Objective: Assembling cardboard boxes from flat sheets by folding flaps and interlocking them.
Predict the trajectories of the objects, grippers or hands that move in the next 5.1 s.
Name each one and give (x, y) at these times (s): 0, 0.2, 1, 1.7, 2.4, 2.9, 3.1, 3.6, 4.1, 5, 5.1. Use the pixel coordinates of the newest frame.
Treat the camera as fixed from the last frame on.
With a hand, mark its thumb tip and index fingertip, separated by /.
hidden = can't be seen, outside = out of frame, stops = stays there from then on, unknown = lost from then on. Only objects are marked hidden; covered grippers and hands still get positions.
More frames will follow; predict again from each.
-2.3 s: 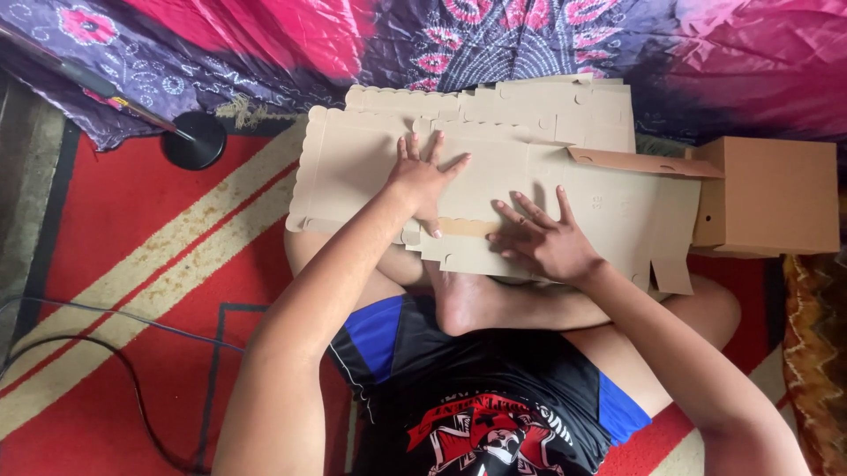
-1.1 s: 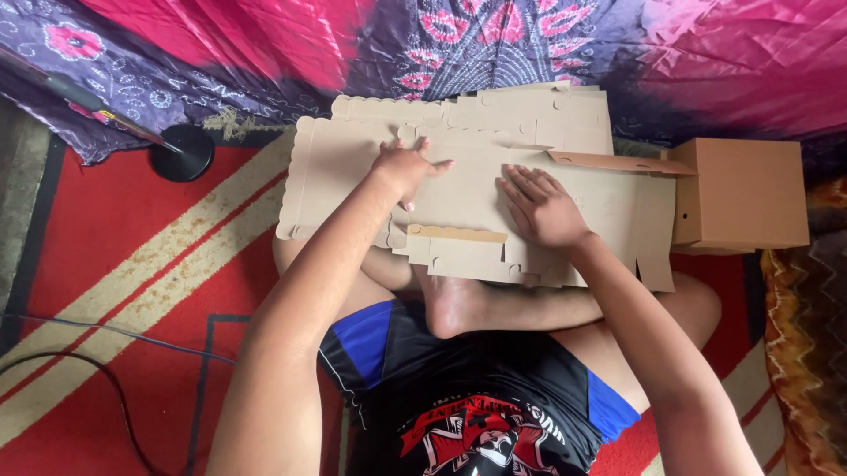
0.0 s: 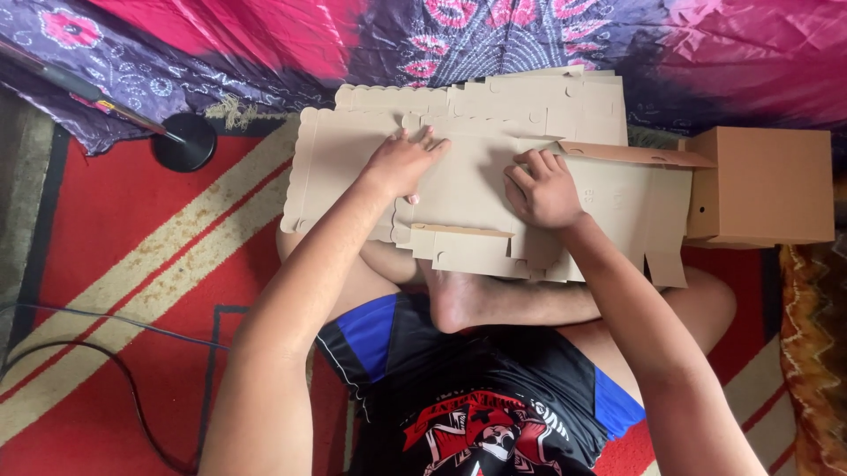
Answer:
brown cardboard box blank with scalloped flaps: (540, 206) (542, 205) (541, 205) (544, 206) (564, 239) (545, 256) (544, 255) (553, 238) (550, 215) (552, 196) (550, 196)
left hand: (411, 202)/(448, 141) (413, 198)/(435, 141) (415, 200)/(425, 143) (401, 244)/(412, 228) (429, 282)/(406, 269) (424, 320)/(422, 300) (430, 332)/(429, 325) (420, 332)/(419, 325) (452, 331)/(441, 335) (489, 304)/(475, 289) (486, 303)/(473, 289)
right hand: (505, 179)/(510, 174) (505, 179)/(511, 175) (505, 182)/(509, 178) (506, 238)/(505, 234) (538, 346)/(528, 346) (560, 323)/(572, 331) (576, 319)/(576, 302) (590, 297)/(594, 278) (582, 271)/(607, 230) (492, 288)/(492, 301) (488, 289)/(487, 302)

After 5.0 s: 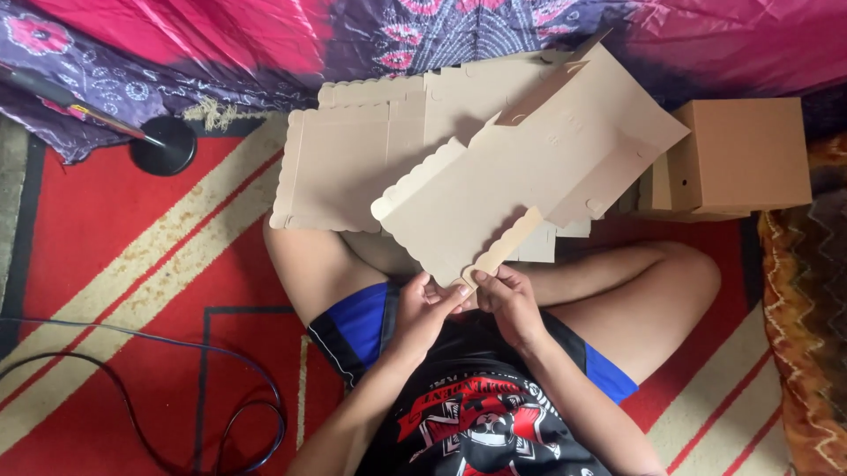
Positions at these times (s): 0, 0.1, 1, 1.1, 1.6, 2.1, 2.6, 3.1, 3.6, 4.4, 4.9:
left hand: (474, 286)/(460, 273) (472, 286)/(459, 273) (485, 289)/(475, 293) (485, 289)/(476, 294) (491, 295)/(483, 301) (491, 293)/(483, 298) (491, 290)/(483, 294) (482, 291)/(478, 296) (485, 291)/(481, 298) (399, 229)/(402, 236) (413, 245)/(412, 242)
right hand: (476, 271)/(477, 283) (473, 271)/(473, 284) (492, 261)/(494, 278) (488, 265)/(492, 283) (526, 240)/(525, 255) (510, 249)/(507, 274) (505, 258)/(502, 280) (482, 274)/(489, 286) (491, 263)/(488, 291) (492, 272)/(492, 293) (504, 266)/(501, 283)

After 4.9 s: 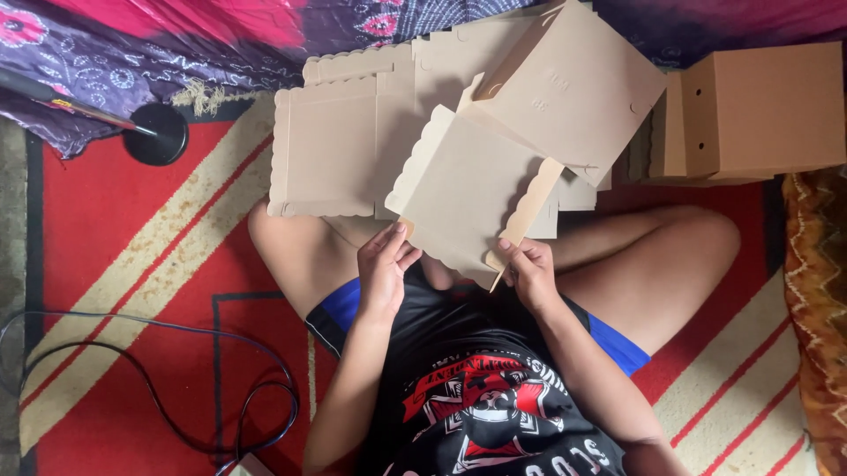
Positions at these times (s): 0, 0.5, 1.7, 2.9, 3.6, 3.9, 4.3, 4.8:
brown cardboard box blank with scalloped flaps: (520, 143) (530, 144) (532, 145) (530, 146) (527, 156) (519, 160) stops
left hand: (407, 224)/(407, 221) (420, 232)/(410, 219) (428, 242)/(407, 219) (418, 221)/(419, 242) (407, 223)/(409, 233) (400, 229)/(404, 239) (398, 229)/(411, 235) (408, 240)/(408, 231)
right hand: (504, 242)/(501, 259) (517, 240)/(507, 254) (522, 237)/(513, 244) (519, 240)/(505, 252) (506, 247)/(502, 259) (511, 245)/(502, 262) (519, 239)/(506, 263) (520, 239)/(515, 255)

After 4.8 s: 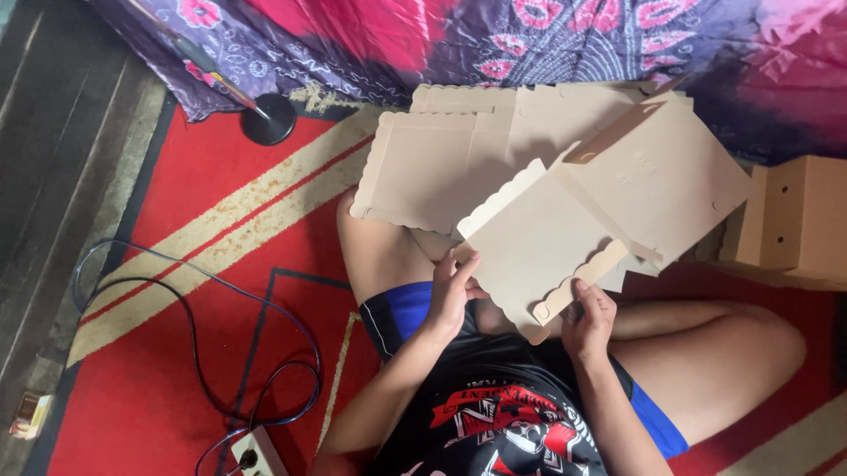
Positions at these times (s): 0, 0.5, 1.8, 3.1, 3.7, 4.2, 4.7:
brown cardboard box blank with scalloped flaps: (596, 206) (599, 208) (569, 187) (539, 195) (533, 197) (535, 195) (541, 193)
left hand: (478, 254)/(476, 247) (532, 296)/(533, 304) (462, 237)/(408, 204) (513, 221)/(527, 202) (534, 261)/(537, 238) (541, 243)/(558, 226) (548, 242)/(554, 235)
right hand: (579, 283)/(570, 297) (557, 277)/(552, 295) (564, 276)/(558, 270) (563, 280)/(565, 259) (578, 267)/(578, 251) (585, 241)/(590, 246) (570, 249)/(569, 243)

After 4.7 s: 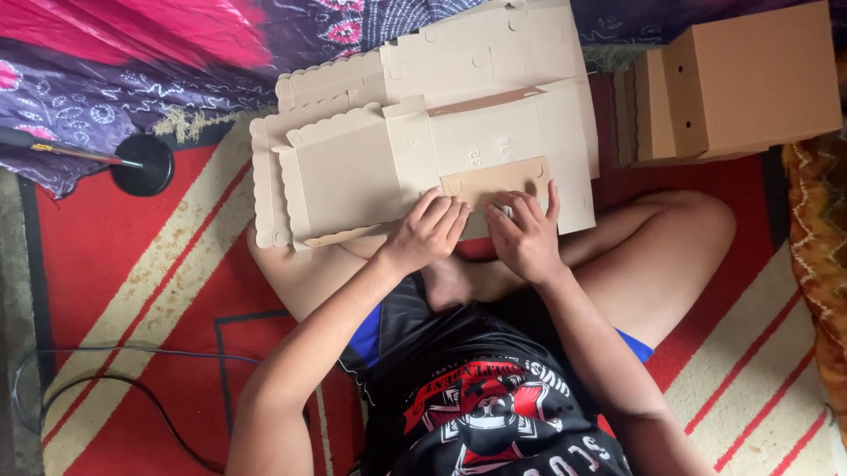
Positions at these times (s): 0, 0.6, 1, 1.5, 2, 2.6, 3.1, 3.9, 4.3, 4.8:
brown cardboard box blank with scalloped flaps: (439, 167) (441, 172) (428, 167) (421, 169) (424, 172) (420, 173) (421, 174) (413, 172) stops
left hand: (463, 216)/(467, 206) (456, 229)/(462, 220) (417, 228)/(425, 219) (408, 231)/(413, 224) (425, 203)/(429, 158) (423, 212)/(415, 153) (423, 205)/(423, 162) (445, 201)/(458, 155) (448, 201)/(462, 154) (480, 213)/(498, 157)
right hand: (490, 213)/(486, 208) (514, 214)/(510, 219) (517, 251)/(517, 232) (529, 218)/(561, 185) (521, 226)/(545, 163) (530, 221)/(519, 141) (518, 216)/(530, 172) (517, 209)/(553, 150) (509, 220)/(551, 166) (501, 225)/(565, 154)

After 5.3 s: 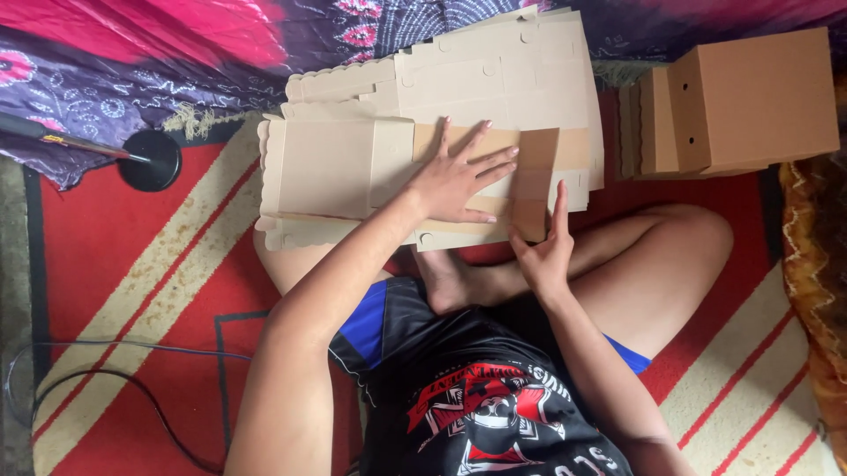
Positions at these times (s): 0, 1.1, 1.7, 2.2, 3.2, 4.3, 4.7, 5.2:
brown cardboard box blank with scalloped flaps: (421, 175) (431, 179) (437, 181) (442, 182) (469, 181) (478, 179) stops
left hand: (492, 222)/(515, 167) (427, 163)/(423, 132) (417, 149)/(421, 131) (385, 153)/(367, 116) (360, 162)/(351, 155) (341, 162)/(343, 156) (340, 169)/(340, 158) (346, 182)/(345, 169)
right hand: (510, 229)/(569, 176) (551, 211)/(592, 168) (570, 204)/(610, 163) (535, 115)/(525, 101) (571, 130)/(576, 101) (469, 150)/(466, 147) (469, 145)/(457, 120) (453, 154)/(436, 127)

